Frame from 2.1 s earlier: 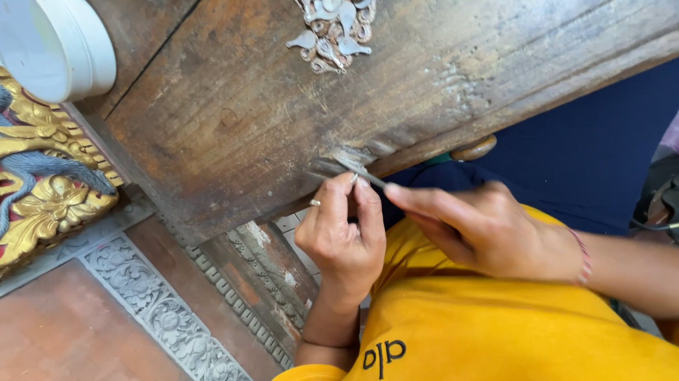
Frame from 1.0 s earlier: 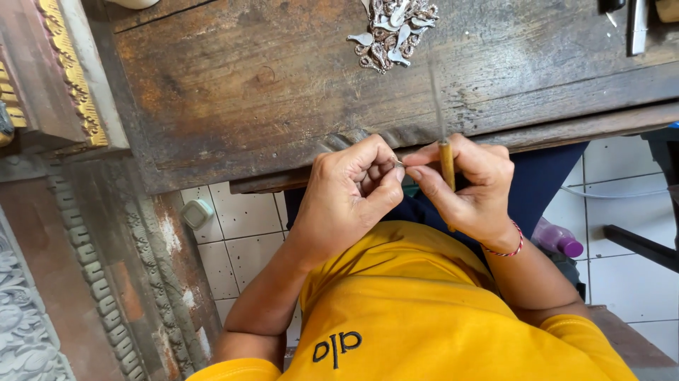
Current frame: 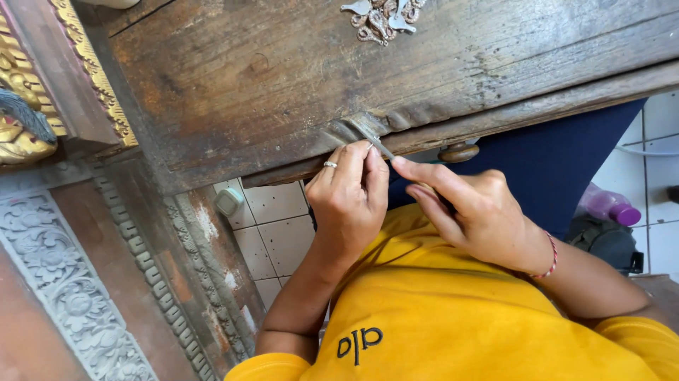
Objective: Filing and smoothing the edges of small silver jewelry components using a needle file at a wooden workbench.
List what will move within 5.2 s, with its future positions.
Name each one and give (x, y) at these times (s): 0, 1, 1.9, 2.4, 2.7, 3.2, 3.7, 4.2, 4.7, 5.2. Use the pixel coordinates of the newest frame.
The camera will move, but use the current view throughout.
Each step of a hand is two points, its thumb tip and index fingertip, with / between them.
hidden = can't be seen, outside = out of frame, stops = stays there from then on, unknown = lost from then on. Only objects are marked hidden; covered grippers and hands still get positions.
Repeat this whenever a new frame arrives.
needle file with wooden handle: (393, 159) (403, 156) (462, 100) (482, 126) (483, 134) (466, 123) (433, 159) (409, 148) (419, 136) (476, 126)
small silver teardrop jewelry piece: (375, 144) (366, 139) (414, 155) (412, 155) (411, 155) (409, 157) (382, 137) (381, 138) (385, 139) (423, 154)
left hand: (369, 151)/(372, 153) (365, 144)/(367, 156) (407, 168)/(406, 157) (404, 159)/(410, 149) (407, 161)/(411, 147) (408, 166)/(407, 166) (376, 146)/(380, 163) (380, 144)/(383, 161) (380, 148)/(381, 168) (398, 172)/(412, 163)
right hand: (415, 194)/(402, 165) (408, 176)/(398, 145) (430, 137)/(426, 145) (430, 152)/(436, 145) (428, 154)/(437, 147) (421, 147)/(428, 142) (444, 184)/(441, 152) (431, 175)/(413, 155) (423, 156)/(413, 116) (437, 143)/(439, 136)

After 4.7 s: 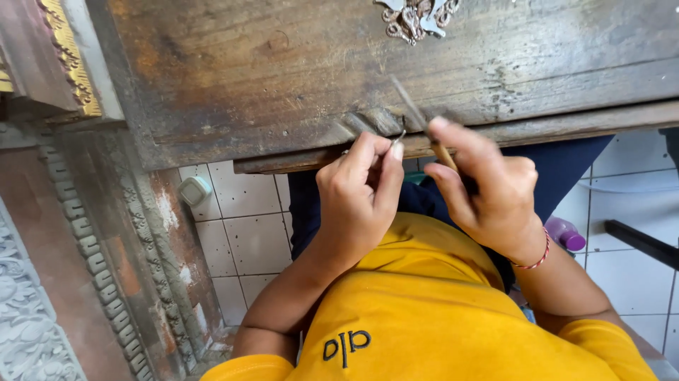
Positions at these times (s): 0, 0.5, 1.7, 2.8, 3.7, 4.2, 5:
needle file with wooden handle: (432, 138) (485, 135) (481, 130) (469, 139) (420, 173) (417, 174) (423, 161)
small silver teardrop jewelry piece: (400, 137) (430, 157) (440, 160) (422, 167) (386, 136) (390, 134) (393, 132)
left hand: (394, 145)/(391, 165) (412, 170)/(424, 163) (436, 170)/(448, 145) (415, 172)/(422, 161) (380, 143)/(382, 152) (383, 142)/(387, 151) (385, 143)/(385, 160)
right hand: (433, 158)/(429, 117) (445, 147)/(447, 141) (450, 164)/(451, 165) (439, 166)/(435, 172) (428, 197)/(423, 165) (430, 201)/(417, 176) (439, 190)/(428, 168)

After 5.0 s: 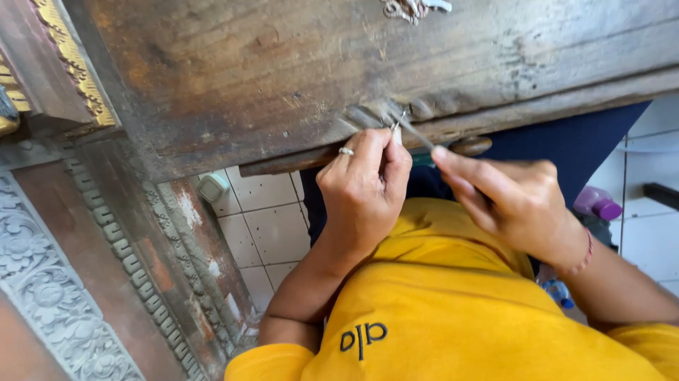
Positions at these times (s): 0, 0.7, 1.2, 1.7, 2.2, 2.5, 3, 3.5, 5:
needle file with wooden handle: (434, 149) (444, 144) (419, 148) (433, 160) (419, 126) (426, 129) (427, 161) (405, 147) (414, 118)
small silver teardrop jewelry piece: (398, 123) (396, 122) (393, 126) (397, 125) (395, 148) (394, 151) (389, 129) stops
left hand: (390, 136)/(392, 154) (388, 136)/(389, 155) (389, 137)/(394, 148) (393, 134)/(395, 149) (396, 155)/(392, 173) (396, 162)/(396, 173) (389, 135)/(395, 159) (387, 133)/(396, 163) (389, 135)/(382, 163)
right hand: (454, 179)/(440, 157) (455, 176)/(451, 146) (437, 173)/(420, 155) (445, 185)/(433, 166) (412, 146)/(414, 135) (413, 154)/(410, 152) (437, 185)/(429, 159) (422, 178)/(410, 153) (447, 165)/(424, 124)

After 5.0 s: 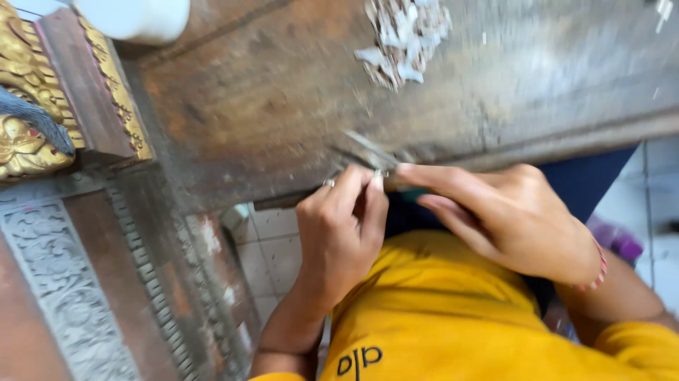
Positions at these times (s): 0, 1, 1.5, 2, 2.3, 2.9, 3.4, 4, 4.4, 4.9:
needle file with wooden handle: (398, 166) (579, 19) (561, 6) (601, 34) (614, 33) (624, 155) (604, 4) (361, 34) (373, 31) (430, 122)
small silver teardrop jewelry piece: (379, 173) (321, 136) (321, 136) (321, 136) (321, 136) (321, 136) (321, 136) (301, 111) stops
left hand: (374, 181)/(370, 204) (297, 118)/(292, 120) (291, 106)/(298, 123) (274, 144)/(281, 133) (318, 145)/(308, 143) (271, 148)/(277, 139) (314, 149)/(314, 142) (270, 127)/(262, 106) (261, 135)/(259, 123) (387, 191)/(385, 176)
right hand: (428, 207)/(406, 171) (572, 60)/outside (560, 43)/outside (597, 54)/(591, 128) (610, 56)/(599, 127) (620, 51)/(611, 115) (598, 44)/(590, 108) (373, 58)/(404, 64) (391, 64)/(419, 63) (386, 172)/(390, 170)

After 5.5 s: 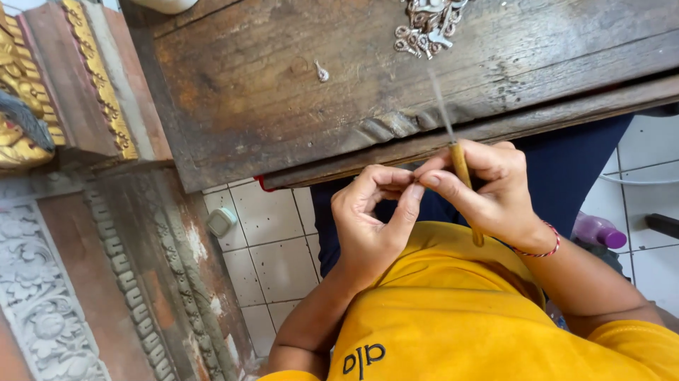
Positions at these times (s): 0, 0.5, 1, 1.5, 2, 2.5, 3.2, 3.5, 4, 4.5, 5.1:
needle file with wooden handle: (454, 144) (454, 155) (435, 171) (430, 161) (416, 144) (414, 141) (446, 165) (433, 162) (437, 167) (440, 166) (423, 155)
small silver teardrop jewelry piece: (415, 178) (401, 142) (403, 137) (402, 138) (403, 138) (406, 142) (407, 134) stops
left hand: (419, 184)/(414, 182) (394, 149)/(392, 152) (397, 144)/(400, 152) (400, 144)/(396, 158) (402, 144)/(399, 153) (406, 143)/(402, 140) (405, 137)/(405, 148) (399, 142)/(404, 141) (397, 135)/(403, 156) stops
right hand: (421, 175)/(418, 178) (455, 176)/(470, 127) (453, 195)/(432, 172) (450, 189)/(434, 167) (439, 169)/(419, 149) (437, 161)/(416, 144) (463, 186)/(450, 169) (464, 179)/(436, 166) (467, 191)/(441, 173) (481, 184)/(442, 170) (442, 188)/(430, 157)

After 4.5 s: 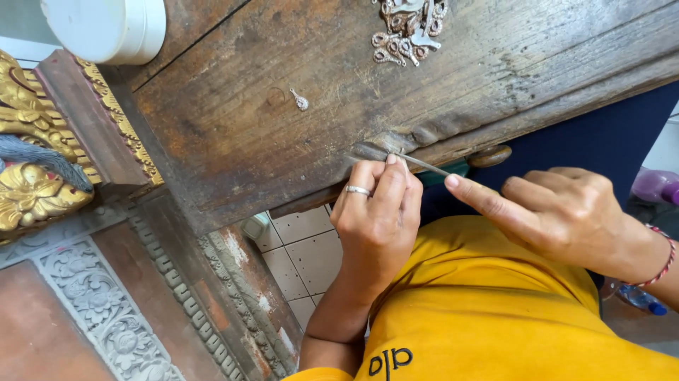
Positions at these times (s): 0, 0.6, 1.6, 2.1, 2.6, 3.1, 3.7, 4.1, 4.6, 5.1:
needle file with wooden handle: (449, 177) (429, 167) (438, 164) (445, 179) (429, 167) (419, 158) (448, 182) (447, 173) (444, 164) (433, 143)
right hand: (499, 192)/(452, 182) (455, 200)/(436, 169) (474, 184)/(443, 170) (474, 207)/(450, 186) (463, 194)/(437, 175) (462, 179)/(423, 164) (499, 203)/(450, 188) (500, 194)/(449, 178) (475, 202)/(453, 166) (435, 172)/(429, 131)

